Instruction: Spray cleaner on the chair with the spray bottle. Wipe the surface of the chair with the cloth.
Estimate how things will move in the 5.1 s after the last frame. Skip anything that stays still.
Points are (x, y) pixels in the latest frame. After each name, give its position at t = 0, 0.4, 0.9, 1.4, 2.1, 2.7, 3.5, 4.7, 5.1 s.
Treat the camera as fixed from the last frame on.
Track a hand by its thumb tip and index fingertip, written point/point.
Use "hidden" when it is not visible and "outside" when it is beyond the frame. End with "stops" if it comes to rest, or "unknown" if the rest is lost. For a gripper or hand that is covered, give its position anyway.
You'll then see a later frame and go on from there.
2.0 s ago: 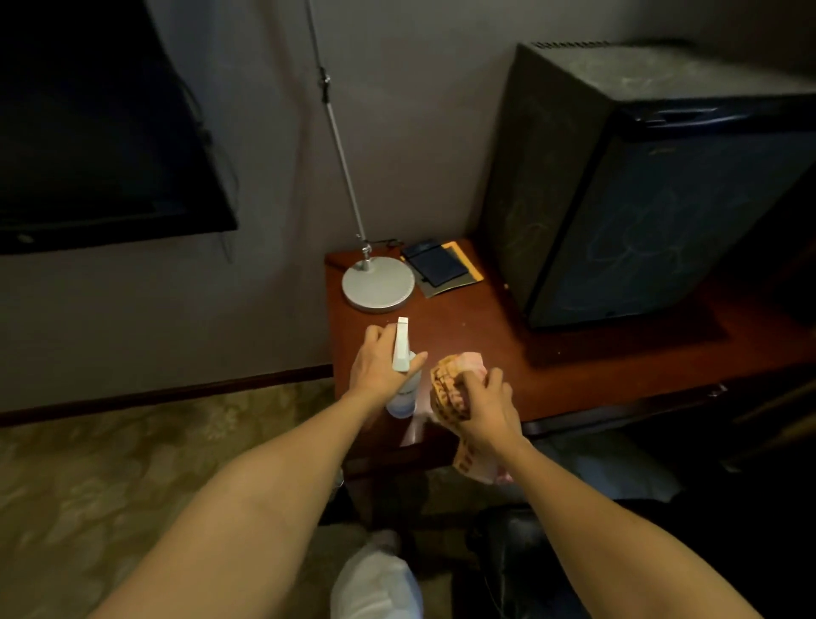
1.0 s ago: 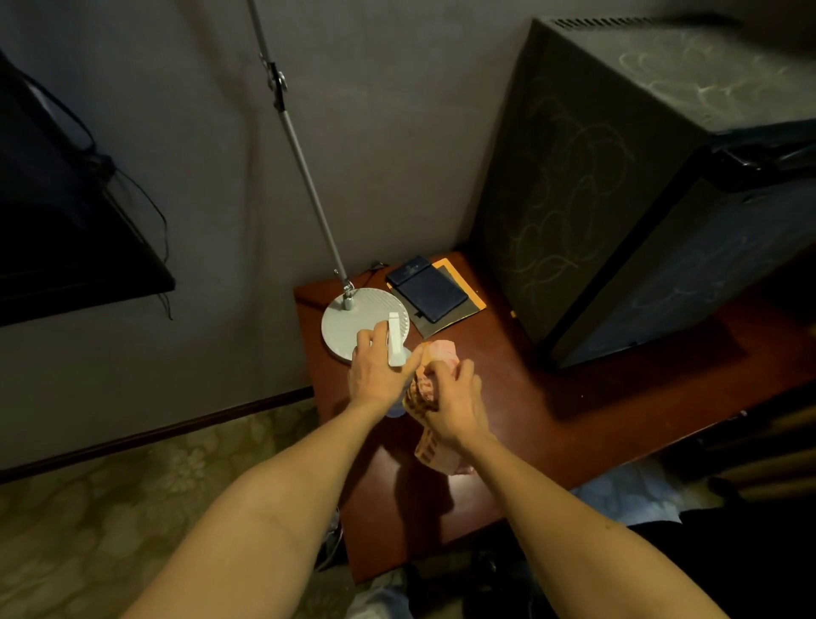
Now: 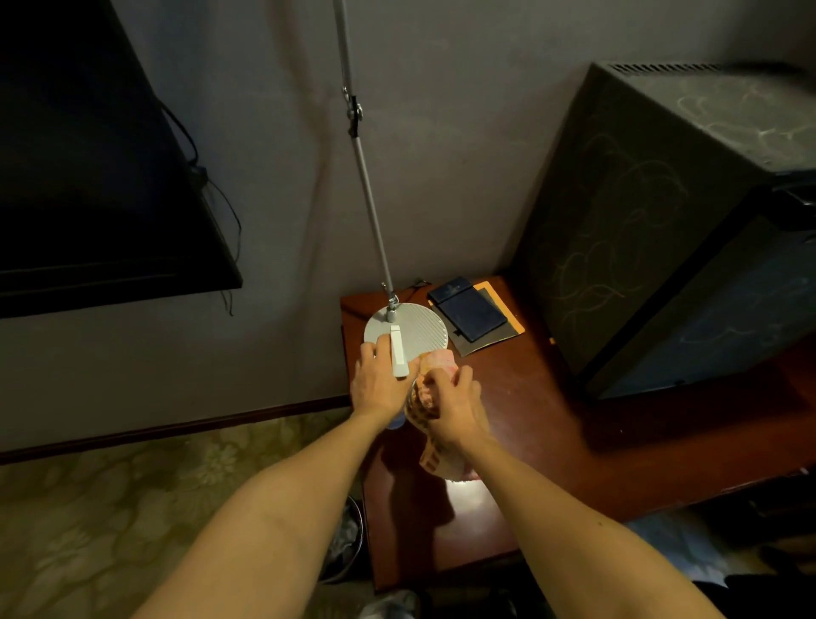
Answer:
white spray bottle: (398, 379) (396, 377) (394, 377) (394, 406) stops
pink and orange cloth: (436, 405) (437, 407) (447, 424) (606, 616) outside outside outside outside outside
left hand: (420, 357)/(390, 339) (417, 370)/(378, 345) (411, 402)/(374, 370) (553, 550)/(513, 487) outside outside outside outside outside
right hand: (420, 412)/(429, 372) (422, 414)/(431, 374) (439, 438)/(444, 395) outside/(615, 582) outside outside outside outside outside

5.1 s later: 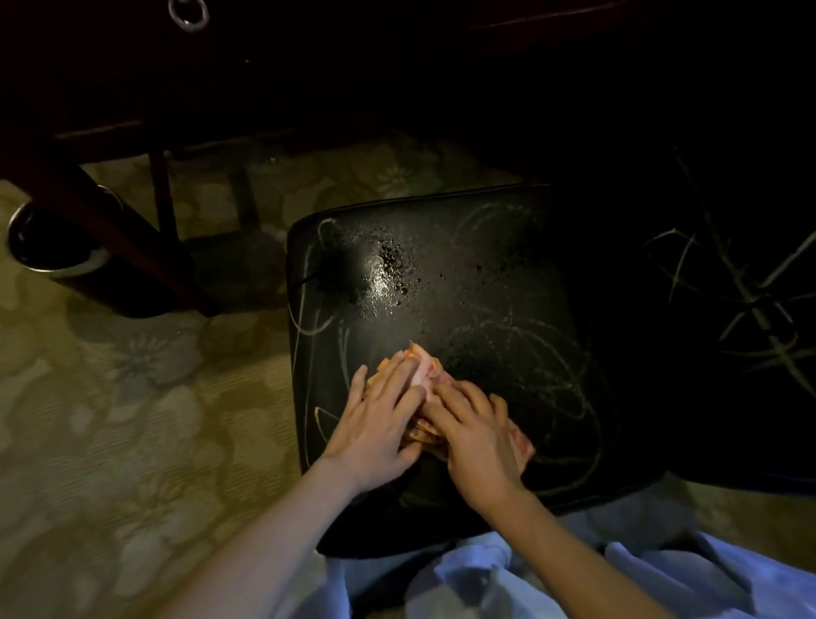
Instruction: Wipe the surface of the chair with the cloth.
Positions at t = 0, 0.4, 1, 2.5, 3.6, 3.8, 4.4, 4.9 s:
pink and orange cloth: (431, 403) (432, 436) (440, 509) (427, 208) (435, 389) (431, 431) (382, 540) (338, 447)
left hand: (419, 442)/(429, 382) (421, 481)/(416, 429) (442, 570)/(430, 497) (413, 217)/(421, 188) (418, 406)/(429, 371) (412, 454)/(423, 410) (368, 576)/(364, 522) (319, 479)/(317, 431)
right hand: (440, 452)/(421, 403) (444, 478)/(419, 425) (465, 572)/(430, 525) (447, 217)/(427, 192) (448, 414)/(424, 388) (444, 458)/(418, 431) (391, 586)/(358, 571) (352, 468)/(317, 452)

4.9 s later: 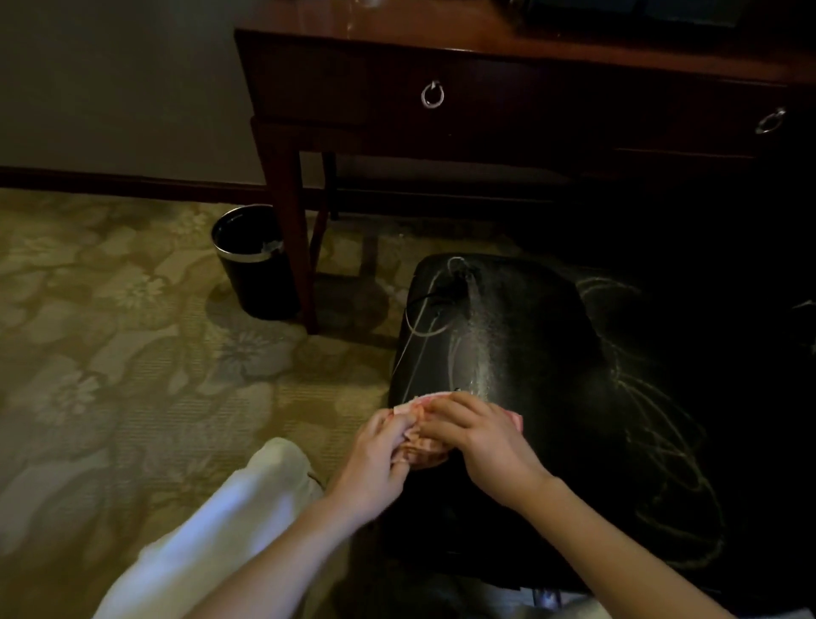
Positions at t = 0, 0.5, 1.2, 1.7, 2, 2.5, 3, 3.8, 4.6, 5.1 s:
pink and orange cloth: (433, 429) (449, 288) (416, 281) (412, 364) (427, 459) (456, 559) (414, 429) (413, 268) (436, 530) (586, 591)
black leather swivel chair: (650, 402) (650, 402) (650, 402) (650, 402) (650, 402) (650, 402) (650, 402) (650, 402) (666, 355) (693, 330)
left hand: (403, 458)/(416, 411) (428, 301)/(436, 274) (397, 297)/(413, 268) (391, 395)/(404, 356) (398, 501)/(413, 452) (430, 601)/(436, 538) (393, 462)/(405, 411) (411, 282)/(409, 266) (401, 570)/(426, 513) (530, 606)/(564, 523)
right hand: (443, 452)/(415, 423) (479, 293)/(447, 276) (429, 284)/(403, 261) (424, 373)/(391, 354) (438, 474)/(400, 449) outside/(433, 562) (427, 440)/(387, 414) (429, 266)/(407, 254) (438, 543)/(405, 510) (619, 614)/(560, 553)

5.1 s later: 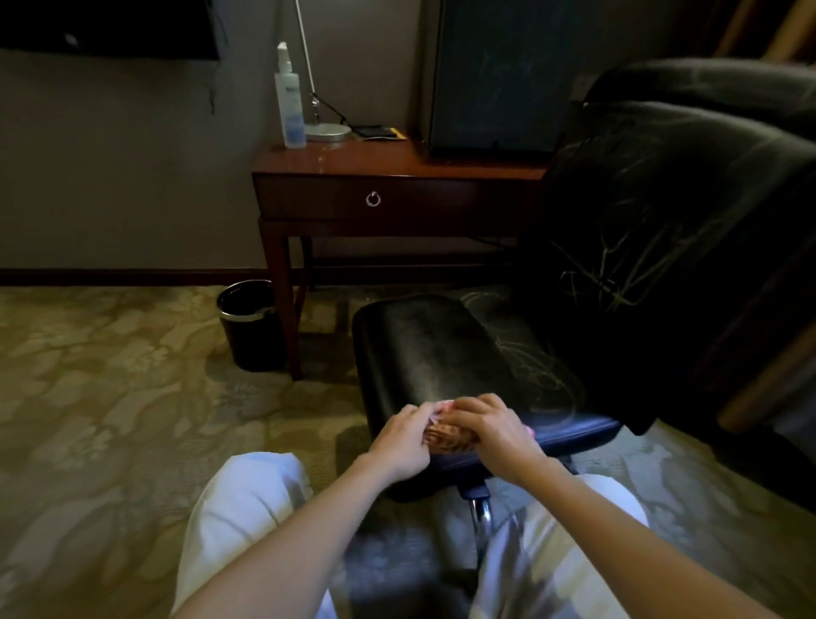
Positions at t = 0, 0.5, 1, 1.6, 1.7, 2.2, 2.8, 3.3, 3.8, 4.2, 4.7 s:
pink and orange cloth: (453, 430) (532, 422) (531, 407) (481, 321) (475, 309) (472, 299) (528, 389) (540, 418) (540, 383) (510, 315) (503, 286)
black leather swivel chair: (561, 332) (568, 343) (558, 356) (547, 367) (543, 370) (542, 384) (562, 357) (572, 352) (564, 355) (562, 363) (550, 378)
left hand: (424, 440)/(442, 401) (506, 427)/(523, 394) (507, 422)/(520, 393) (465, 322)/(467, 307) (460, 308)/(462, 295) (458, 301)/(462, 293) (507, 395)/(512, 383) (524, 420)/(525, 406) (519, 383)/(526, 367) (497, 312)/(499, 304) (490, 286)/(492, 283)
right hand: (470, 439)/(439, 413) (555, 448)/(526, 413) (552, 408)/(521, 390) (497, 322)/(478, 312) (484, 308)/(470, 299) (477, 305)/(465, 287) (541, 400)/(524, 383) (554, 429)/(532, 403) (550, 405)/(537, 376) (515, 315)/(507, 305) (508, 287)/(502, 277)

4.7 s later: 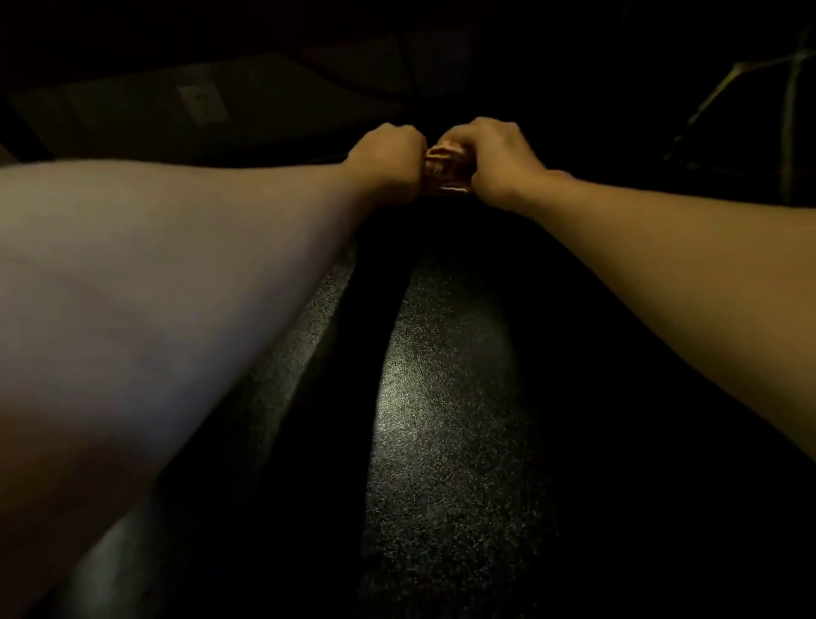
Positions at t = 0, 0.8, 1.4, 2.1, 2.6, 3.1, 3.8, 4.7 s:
pink and orange cloth: (447, 168) (640, 523) outside outside outside outside outside (142, 323)
black leather swivel chair: (561, 332) (751, 340) outside outside outside outside (733, 428) (493, 416)
left hand: (417, 174)/(419, 166) (581, 513)/(569, 471) outside outside outside outside outside (106, 364)/(108, 294)
right hand: (460, 166)/(440, 143) (754, 592)/(615, 471) outside outside outside outside outside (140, 337)/(113, 284)

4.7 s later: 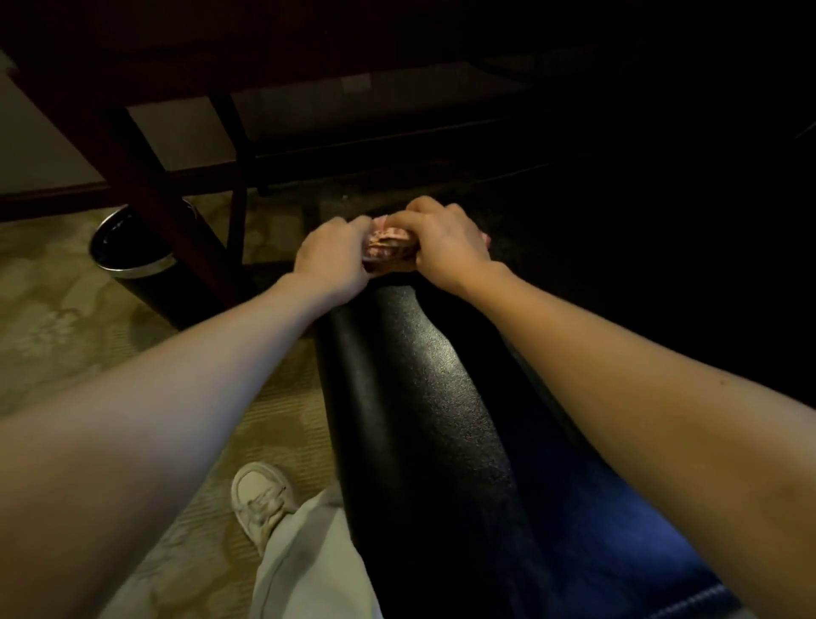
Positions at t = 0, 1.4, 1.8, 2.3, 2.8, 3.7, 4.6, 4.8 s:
pink and orange cloth: (394, 244) hidden hidden hidden hidden hidden outside outside
black leather swivel chair: (625, 332) hidden hidden outside outside outside outside outside

